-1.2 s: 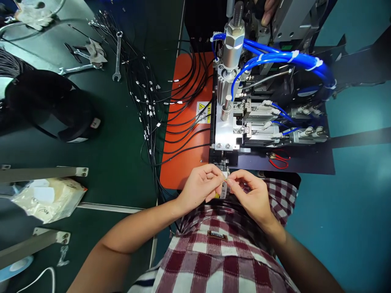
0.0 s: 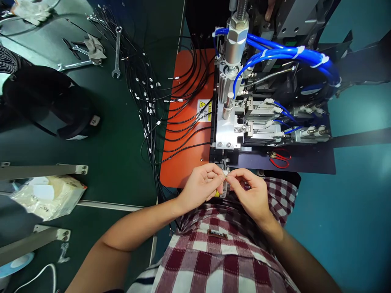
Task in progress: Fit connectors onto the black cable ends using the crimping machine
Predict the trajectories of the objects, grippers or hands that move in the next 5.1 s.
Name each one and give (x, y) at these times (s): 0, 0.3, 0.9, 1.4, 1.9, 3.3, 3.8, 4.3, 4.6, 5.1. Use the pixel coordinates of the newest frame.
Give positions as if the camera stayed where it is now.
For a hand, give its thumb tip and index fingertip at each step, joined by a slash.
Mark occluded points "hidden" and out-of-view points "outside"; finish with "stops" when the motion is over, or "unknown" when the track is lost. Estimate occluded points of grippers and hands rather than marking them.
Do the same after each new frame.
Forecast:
black cable with colored wire ends: (224, 177) (211, 177) (207, 178) (183, 198) (216, 176) (222, 181) (221, 178) (221, 176) (223, 178) (219, 166)
left hand: (230, 175)/(225, 179) (225, 174)/(226, 175) (217, 181)/(222, 180) (164, 202)/(171, 194) (225, 174)/(232, 176) (228, 176)/(227, 179) (227, 177)/(225, 168) (229, 178)/(232, 167) (229, 177)/(225, 179) (216, 168)/(221, 163)
right hand: (228, 177)/(227, 179) (234, 172)/(234, 178) (236, 171)/(234, 178) (231, 185)/(230, 193) (233, 176)/(230, 181) (233, 176)/(231, 182) (231, 177)/(230, 182) (231, 175)/(230, 180) (230, 178)/(229, 183) (232, 163)/(233, 170)

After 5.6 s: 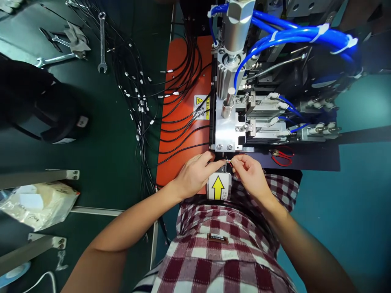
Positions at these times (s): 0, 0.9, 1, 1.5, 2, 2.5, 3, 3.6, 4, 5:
black cable with colored wire ends: (225, 162) (225, 161) (225, 161) (225, 161) (215, 180) (226, 175) (226, 176) (226, 177) (226, 180) (231, 179)
left hand: (215, 168)/(224, 162) (217, 167)/(223, 162) (217, 167)/(224, 161) (216, 166)/(224, 160) (233, 185)/(235, 181) (233, 176)/(226, 179) (230, 177)/(227, 178) (232, 177)/(227, 179) (231, 178)/(226, 181) (228, 188)/(233, 189)
right hand: (231, 158)/(232, 164) (231, 159)/(232, 164) (231, 158)/(232, 164) (231, 158)/(233, 163) (238, 180)/(236, 184) (236, 174)/(232, 175) (234, 176)/(232, 178) (230, 178)/(231, 183) (233, 179)/(231, 177) (233, 177)/(234, 184)

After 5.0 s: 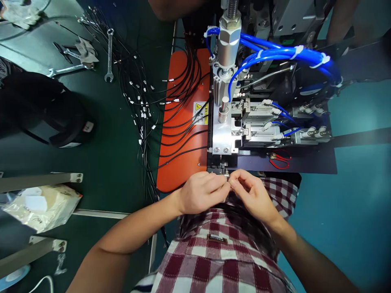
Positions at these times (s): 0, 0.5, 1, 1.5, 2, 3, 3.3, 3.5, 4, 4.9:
black cable with colored wire ends: (229, 181) (223, 164) stops
left hand: (225, 189)/(230, 190) (214, 169)/(223, 166) stops
right hand: (230, 179)/(231, 185) (230, 163)/(229, 167) (230, 163)/(230, 166) (230, 162)/(230, 166) (231, 163)/(229, 165) (229, 162)/(229, 167) (231, 164)/(230, 166) (230, 162)/(230, 167) stops

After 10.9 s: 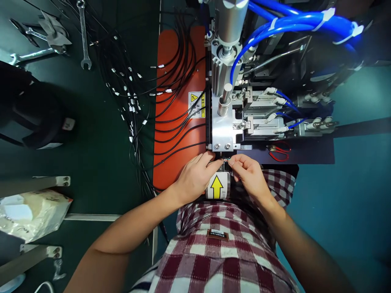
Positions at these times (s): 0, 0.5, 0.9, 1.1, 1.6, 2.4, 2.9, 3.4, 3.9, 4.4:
black cable with colored wire ends: (224, 160) (171, 187) (173, 185) (174, 184) (163, 178) (162, 160) (174, 164) stops
black cable with colored wire ends: hidden hidden hidden hidden hidden hidden hidden hidden (195, 190) (222, 189)
left hand: (217, 168)/(223, 162) (215, 170)/(219, 162) (217, 168)/(225, 158) (212, 175)/(219, 161) (194, 178)/(197, 161) (190, 171)/(196, 155) (182, 167)/(192, 155) unknown
right hand: (229, 161)/(231, 166) (228, 156)/(230, 160) (228, 156)/(229, 161) (229, 156)/(229, 161) (229, 155)/(229, 161) (263, 178)/(257, 179) (256, 182)/(252, 182) (264, 188)/(262, 185) (217, 191)/(214, 188) (235, 190)/(233, 180)

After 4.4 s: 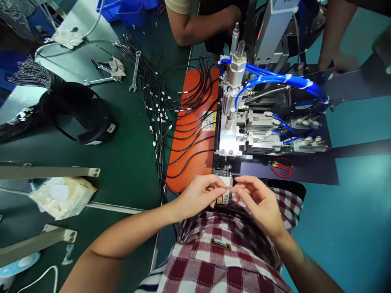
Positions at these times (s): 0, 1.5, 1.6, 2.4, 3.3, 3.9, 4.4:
black cable with colored wire ends: (225, 188) (229, 185) (230, 186) (230, 189) (229, 191) (230, 201) (229, 203)
left hand: (229, 188)/(227, 193) (233, 184)/(231, 185) (233, 185)/(231, 186) (233, 190)/(230, 190) (233, 192)/(226, 193) (234, 200)/(228, 202) (234, 205)/(229, 199)
right hand: (236, 189)/(234, 181) (233, 188)/(233, 190) (238, 186)/(236, 188) (234, 188)/(235, 197) (236, 188)/(236, 194) (233, 194)/(235, 200) (234, 198)/(237, 204)

